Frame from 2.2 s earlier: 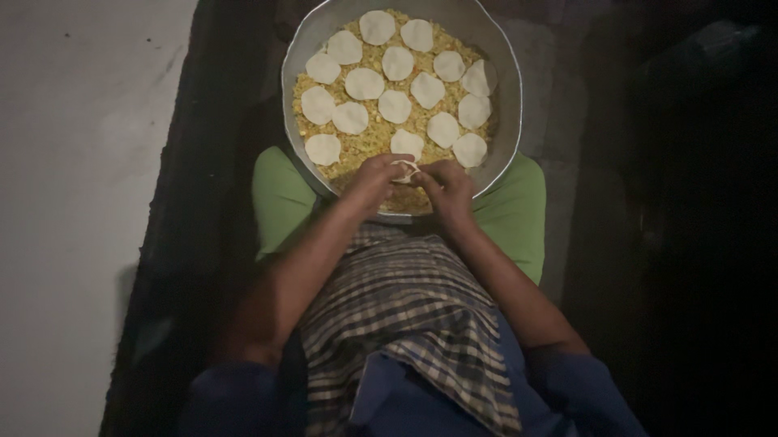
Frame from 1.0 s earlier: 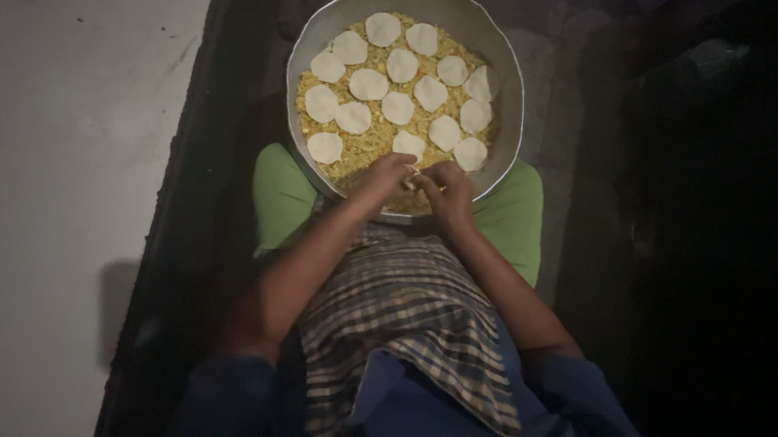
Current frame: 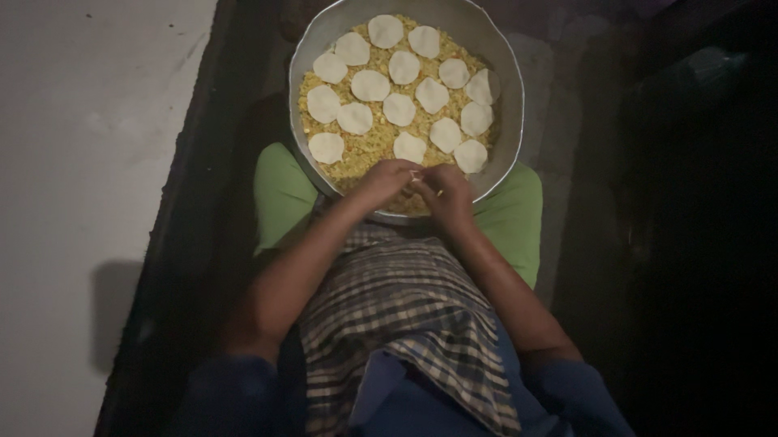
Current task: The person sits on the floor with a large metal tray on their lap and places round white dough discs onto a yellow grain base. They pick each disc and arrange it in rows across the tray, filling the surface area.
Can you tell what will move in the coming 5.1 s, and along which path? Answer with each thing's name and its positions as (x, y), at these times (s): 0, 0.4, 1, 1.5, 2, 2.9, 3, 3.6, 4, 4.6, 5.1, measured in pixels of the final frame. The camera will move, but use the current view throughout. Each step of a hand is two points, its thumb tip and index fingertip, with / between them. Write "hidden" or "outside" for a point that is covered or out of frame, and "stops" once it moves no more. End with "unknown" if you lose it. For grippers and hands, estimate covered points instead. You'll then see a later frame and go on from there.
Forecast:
white filled dumpling: (415, 177) (414, 180) (410, 185) (409, 184) (411, 182) (411, 175) (408, 177) (397, 179) (412, 172) hidden hidden
left hand: (411, 175)/(421, 170) (409, 164)/(421, 166) (411, 170)/(422, 173) (410, 167)/(420, 175) (412, 169)/(423, 171) (408, 156)/(423, 160) (407, 152)/(422, 170) (386, 136)/(414, 161) (387, 153)/(397, 156) (393, 179)/(397, 177) (394, 186)/(388, 183)
right hand: (413, 187)/(418, 181) (418, 181)/(425, 179) (417, 184)/(422, 178) (418, 186)/(419, 183) (419, 179)/(424, 178) (417, 180)/(419, 179) (414, 187)/(413, 185) (426, 170)/(426, 160) (405, 184)/(403, 169) outside (366, 127)/(366, 115)

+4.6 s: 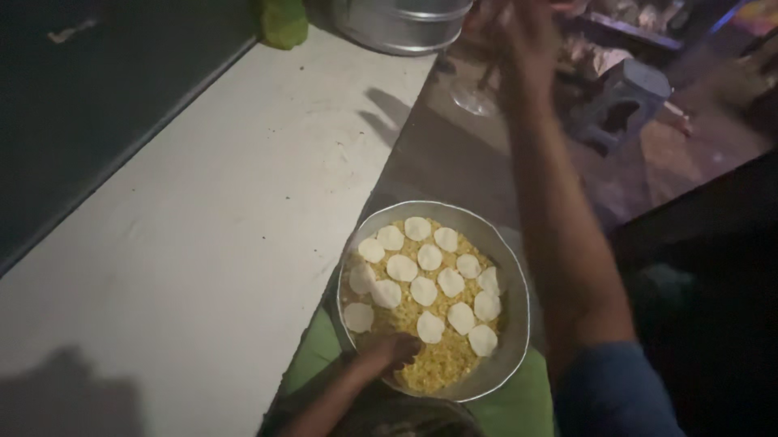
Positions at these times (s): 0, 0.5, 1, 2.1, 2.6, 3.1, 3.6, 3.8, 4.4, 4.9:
round white dough wrapper: (357, 317) (357, 317) (361, 292) (408, 334) (400, 329) (384, 316) (387, 319) stops
left hand: (417, 350)/(420, 347) (423, 361)/(416, 357) (423, 361)/(425, 354) (400, 323)/(407, 320) (393, 317)/(402, 311) (378, 317)/(382, 302) stops
right hand: (494, 32)/(497, 21) (397, 304)/(396, 293) (368, 285)/(370, 284) (416, 385)/(410, 353) (413, 392)/(407, 369) (407, 358)/(401, 341) (421, 377)/(415, 364) (411, 367)/(409, 360) (417, 378)/(420, 371) (414, 366)/(418, 362)

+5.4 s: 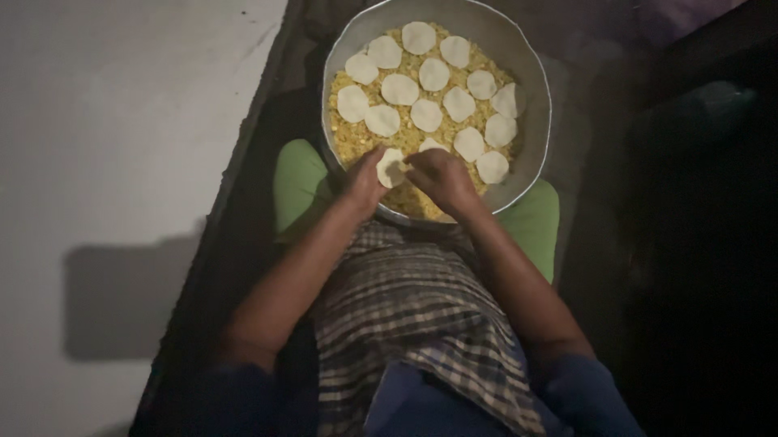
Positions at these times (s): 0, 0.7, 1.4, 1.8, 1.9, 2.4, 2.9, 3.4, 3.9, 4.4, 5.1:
round white dough wrapper: (391, 168) (396, 178) (401, 188) (399, 169) (400, 169) (407, 175) (415, 178) (414, 183) (413, 173) (418, 179) (421, 178)
left hand: (380, 148)/(396, 148) (402, 160)/(411, 159) (402, 162)/(409, 159) (400, 166)/(401, 153) (402, 167)/(404, 154) (407, 171)/(413, 161) (416, 173)/(422, 169) (417, 178)/(424, 175) (414, 169)/(423, 163) (422, 171)/(427, 175) (420, 173)/(428, 169)
right hand: (410, 176)/(412, 162) (408, 175)/(407, 168) (412, 174)/(412, 169) (426, 187)/(425, 176) (428, 193)/(427, 178) (421, 183)/(426, 175) (428, 181)/(431, 175) (425, 187)/(430, 181) (429, 181)/(432, 178) stops

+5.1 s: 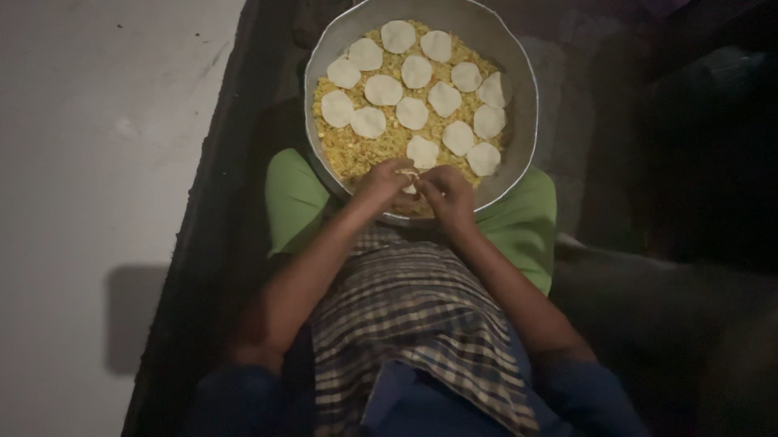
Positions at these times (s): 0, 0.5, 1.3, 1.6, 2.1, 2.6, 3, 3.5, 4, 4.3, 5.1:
left hand: (409, 177)/(417, 172) (408, 182)/(417, 176) (410, 176)/(418, 168) (411, 177)/(420, 171) (406, 172)/(420, 173) (414, 177)/(423, 184) (410, 180)/(417, 185) (409, 177)/(422, 173) (417, 170)/(422, 190) (410, 165)/(410, 179) (394, 165)/(401, 167)
right hand: (419, 186)/(423, 182) (415, 188)/(422, 180) (416, 185)/(422, 180) (416, 192)/(416, 187) (422, 186)/(427, 185) (417, 193)/(423, 187) (415, 203)/(416, 195) (421, 188)/(427, 184) (412, 199)/(418, 187) (412, 194)/(414, 179) outside

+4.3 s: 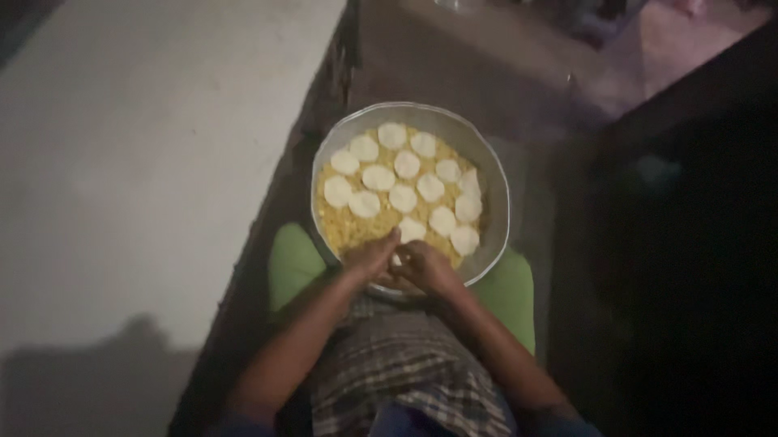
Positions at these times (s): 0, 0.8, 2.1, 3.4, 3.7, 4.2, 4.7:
round white dough wrapper: (411, 231) (411, 231) (394, 226) (376, 220) (378, 218) (379, 217) (398, 235)
left hand: (393, 237)/(393, 249) (379, 238)/(385, 239) (381, 213)/(390, 224) (374, 213)/(377, 208) (377, 212)/(378, 208) (380, 212)/(382, 207) (399, 224)/(401, 224)
right hand: (397, 264)/(398, 250) outside (408, 234)/(407, 229) (409, 270)/(409, 265) (404, 265)/(407, 259) (414, 272)/(410, 263) (411, 234)/(407, 227)

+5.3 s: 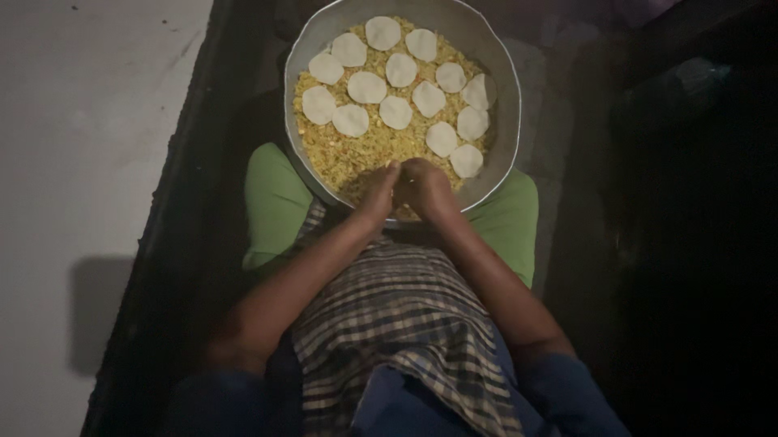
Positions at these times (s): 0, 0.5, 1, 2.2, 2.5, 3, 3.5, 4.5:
right hand: (402, 179)/(401, 167) (417, 178)/(417, 169) (409, 192)/(411, 178) (420, 175)/(422, 170) (422, 180)/(424, 171) (424, 182)/(424, 174) (414, 190)/(417, 180) (414, 192)/(417, 184)

